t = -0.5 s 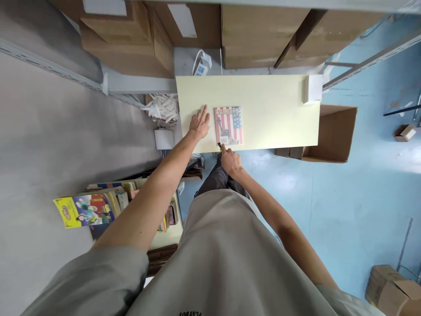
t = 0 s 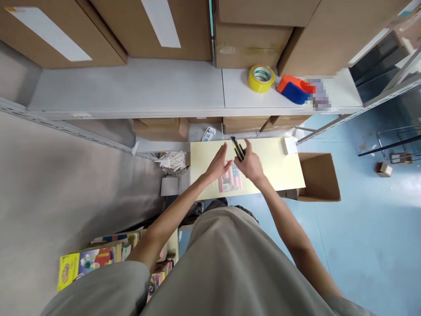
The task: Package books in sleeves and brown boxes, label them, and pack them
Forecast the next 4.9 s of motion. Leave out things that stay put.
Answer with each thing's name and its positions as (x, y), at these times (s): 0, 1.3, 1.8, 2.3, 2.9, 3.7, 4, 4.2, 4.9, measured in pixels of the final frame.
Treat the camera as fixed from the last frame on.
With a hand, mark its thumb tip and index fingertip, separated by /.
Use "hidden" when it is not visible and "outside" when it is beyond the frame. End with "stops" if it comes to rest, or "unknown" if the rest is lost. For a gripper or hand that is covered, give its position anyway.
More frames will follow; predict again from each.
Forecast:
sleeved book with American flag cover: (230, 178) (232, 172) (249, 167) (273, 148) (277, 150) (280, 151) (285, 154) (283, 155) (276, 148)
yellow and black utility knife: (238, 149) (235, 90) stops
left hand: (231, 161)/(227, 143) (227, 180)/(219, 175) (244, 177)/(242, 173) (252, 158)/(246, 156) (264, 155)/(258, 166) (266, 157)/(253, 149) (264, 160)/(257, 163) (267, 162)/(258, 165) (264, 162)/(258, 152)
right hand: (236, 157)/(240, 141) (240, 174)/(241, 171) (249, 168)/(251, 169) (274, 151)/(266, 153) (277, 153)/(267, 151) (281, 146)/(273, 157) unknown

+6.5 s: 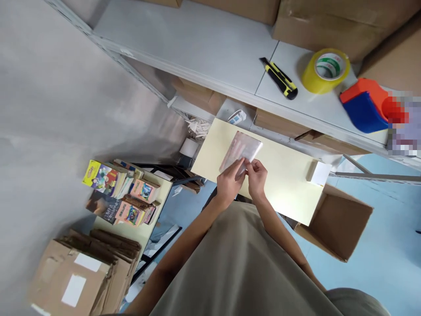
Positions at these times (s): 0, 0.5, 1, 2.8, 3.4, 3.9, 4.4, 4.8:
sleeved book with American flag cover: (241, 154) (221, 144) stops
brown cardboard box with white labels: (70, 281) (70, 281) hidden (60, 299) outside (80, 282) (188, 248) (239, 229)
left hand: (242, 170)/(244, 157) (212, 146)/(213, 148) (208, 147)/(210, 146) (78, 303)/(85, 301) outside outside/(41, 303) (115, 263)/(132, 226) (184, 220)/(188, 187)
right hand: (245, 158)/(246, 163) (228, 142)/(230, 146) unknown

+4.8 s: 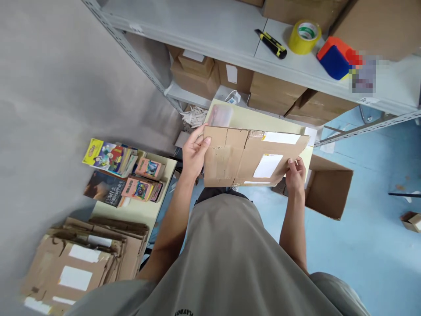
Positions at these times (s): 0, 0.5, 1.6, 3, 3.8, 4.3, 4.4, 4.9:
brown cardboard box with white labels: (252, 157) (269, 134) (259, 134) (265, 130) (265, 129) (265, 129) (265, 127) (257, 122)
left hand: (209, 139)/(207, 122) (238, 109)/(231, 111) unknown
right hand: (290, 159)/(290, 158) (305, 141)/(305, 145) (287, 133)/(278, 132) (284, 130)/(286, 136) (282, 133)/(281, 133) (283, 132)/(282, 135) (285, 128)/(285, 131) (325, 69)/(335, 60)

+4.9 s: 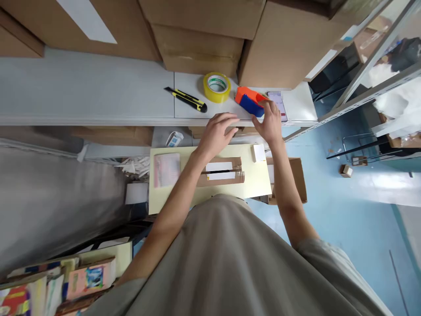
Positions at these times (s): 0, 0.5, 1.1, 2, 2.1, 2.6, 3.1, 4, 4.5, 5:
orange and blue tape dispenser: (252, 102) (245, 121) (219, 167) (211, 183) (212, 181) (204, 172) (201, 173) (215, 174) (222, 173) (221, 174)
left hand: (234, 130)/(240, 123) (237, 143)/(234, 138) (206, 176)/(209, 174) (197, 178)/(197, 182) (194, 174)/(195, 180) (198, 170)/(197, 174) (203, 173)/(201, 174) (210, 182)/(209, 171) (206, 172)/(202, 172) (203, 172)/(203, 173)
right hand: (249, 115)/(253, 104) (243, 130)/(242, 126) (214, 179)/(219, 172) (203, 187)/(226, 185) (203, 185)/(227, 183) (197, 173)/(215, 174) (193, 173)/(211, 175) (205, 175)/(225, 175) (215, 174)/(227, 171) (213, 176)/(221, 170)

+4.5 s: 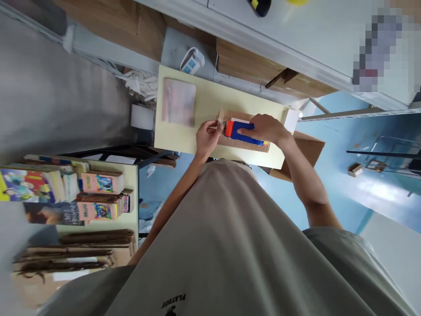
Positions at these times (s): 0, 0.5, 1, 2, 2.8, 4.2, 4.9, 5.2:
brown cardboard box with white labels: (243, 130) (243, 130) (230, 133) (237, 134) (236, 135) (238, 127) (286, 133) (286, 133)
orange and blue tape dispenser: (243, 133) (242, 133) (276, 142) (280, 146) (286, 149) (266, 144) (328, 88) (359, 16)
left hand: (224, 124)/(219, 122) (220, 122)/(219, 123) (209, 126)/(210, 127) (217, 123)/(215, 124) (216, 124)/(214, 126) (219, 112)/(218, 118) (338, 108)/(341, 86) (373, 92)/(381, 54)
right hand: (235, 131)/(249, 132) (233, 133)/(242, 128) (271, 140)/(278, 145) (279, 145)/(285, 144) (285, 149)/(290, 151) (267, 145)/(267, 147) (323, 110)/(319, 101) (335, 52)/(333, 43)

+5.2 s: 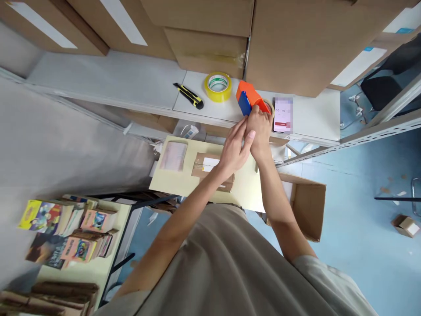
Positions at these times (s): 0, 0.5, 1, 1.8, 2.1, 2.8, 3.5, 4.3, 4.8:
brown cardboard box with white labels: (211, 169) (215, 170) (213, 172) (208, 170) (207, 166) (207, 162) (211, 165) (216, 165) (220, 168)
orange and blue tape dispenser: (251, 101) (247, 109) stops
left hand: (251, 135)/(256, 116) (204, 166)/(194, 164) (201, 169)/(198, 173) (186, 172)/(190, 170) unknown
right hand: (244, 118)/(249, 113) (231, 164)/(239, 159) (229, 172)/(231, 176) (226, 180)/(228, 178) (227, 165)/(228, 167) (223, 169)/(227, 172) (231, 175)/(243, 169) (200, 170)/(203, 164) (178, 163)/(185, 161)

